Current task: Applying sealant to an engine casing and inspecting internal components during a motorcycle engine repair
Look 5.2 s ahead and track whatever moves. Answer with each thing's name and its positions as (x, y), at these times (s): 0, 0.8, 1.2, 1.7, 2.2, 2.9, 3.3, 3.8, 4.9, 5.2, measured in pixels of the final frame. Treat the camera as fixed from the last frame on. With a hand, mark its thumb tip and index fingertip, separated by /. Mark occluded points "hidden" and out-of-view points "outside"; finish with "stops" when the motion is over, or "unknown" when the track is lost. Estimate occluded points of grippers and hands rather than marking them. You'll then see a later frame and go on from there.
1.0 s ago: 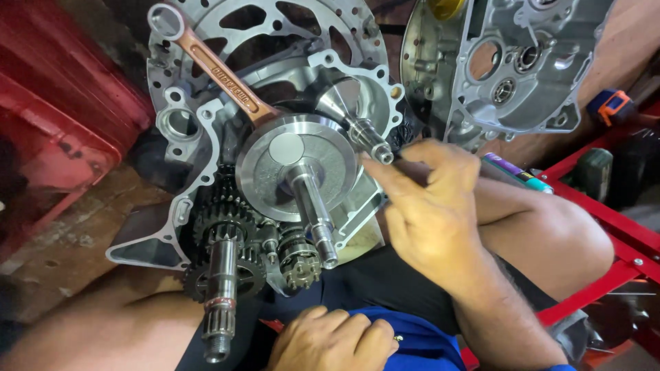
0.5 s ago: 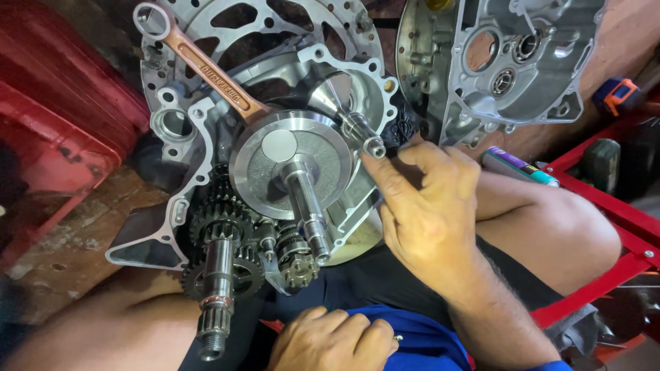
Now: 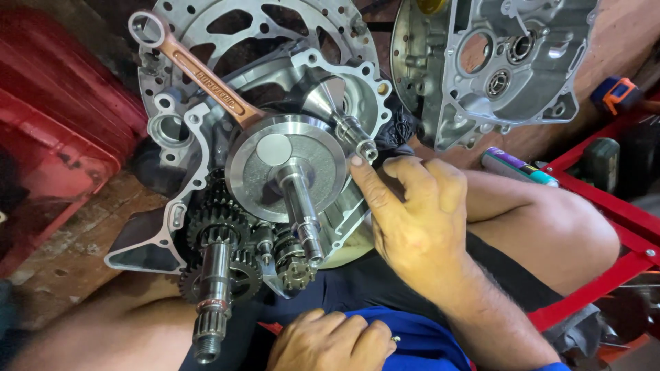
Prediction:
small sealant tube: (394, 339) (396, 342) (395, 344) (396, 346) (396, 349) (396, 353) (387, 335) (383, 347) (386, 350) (387, 351)
left hand: (395, 328)/(365, 349) (396, 332)/(364, 353) (395, 332)/(365, 354) (395, 333)/(366, 355) (397, 337)/(366, 358) (399, 341)/(367, 361) (389, 336)/(363, 349) (381, 350)/(364, 360) (390, 340)/(356, 363) (388, 340)/(359, 360)
right hand: (374, 181)/(358, 156) (366, 191)/(359, 162) (371, 203)/(359, 166) (361, 201)/(351, 176) (358, 217)/(344, 192) (366, 219)/(351, 183) (388, 263)/(371, 237) (416, 369)/(386, 342) (345, 226)/(337, 197) (345, 227)/(339, 199)

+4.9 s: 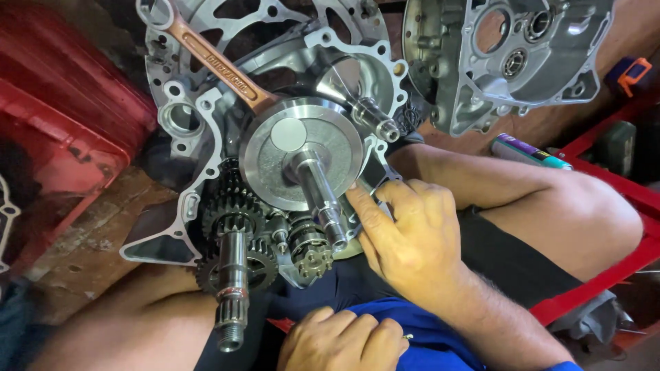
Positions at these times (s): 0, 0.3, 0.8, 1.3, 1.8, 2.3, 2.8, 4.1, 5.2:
small sealant tube: (406, 336) (407, 337) (408, 341) (408, 343) (408, 344) (408, 340) (407, 337) (406, 334) (404, 356)
left hand: (410, 326)/(376, 349) (408, 326)/(378, 347) (406, 329)/(379, 352) (409, 334)/(381, 350) (411, 337)/(383, 348) (412, 335)/(382, 344) (408, 331)/(382, 342) (408, 328)/(379, 340) (406, 354)/(378, 363)
right hand: (361, 212)/(352, 182) (361, 213)/(355, 184) (374, 203)/(364, 173) (371, 210)/(362, 175) (378, 201)/(363, 162) (375, 199)/(361, 173) (378, 179)/(368, 152) (380, 190)/(368, 158) (368, 210)/(362, 179)

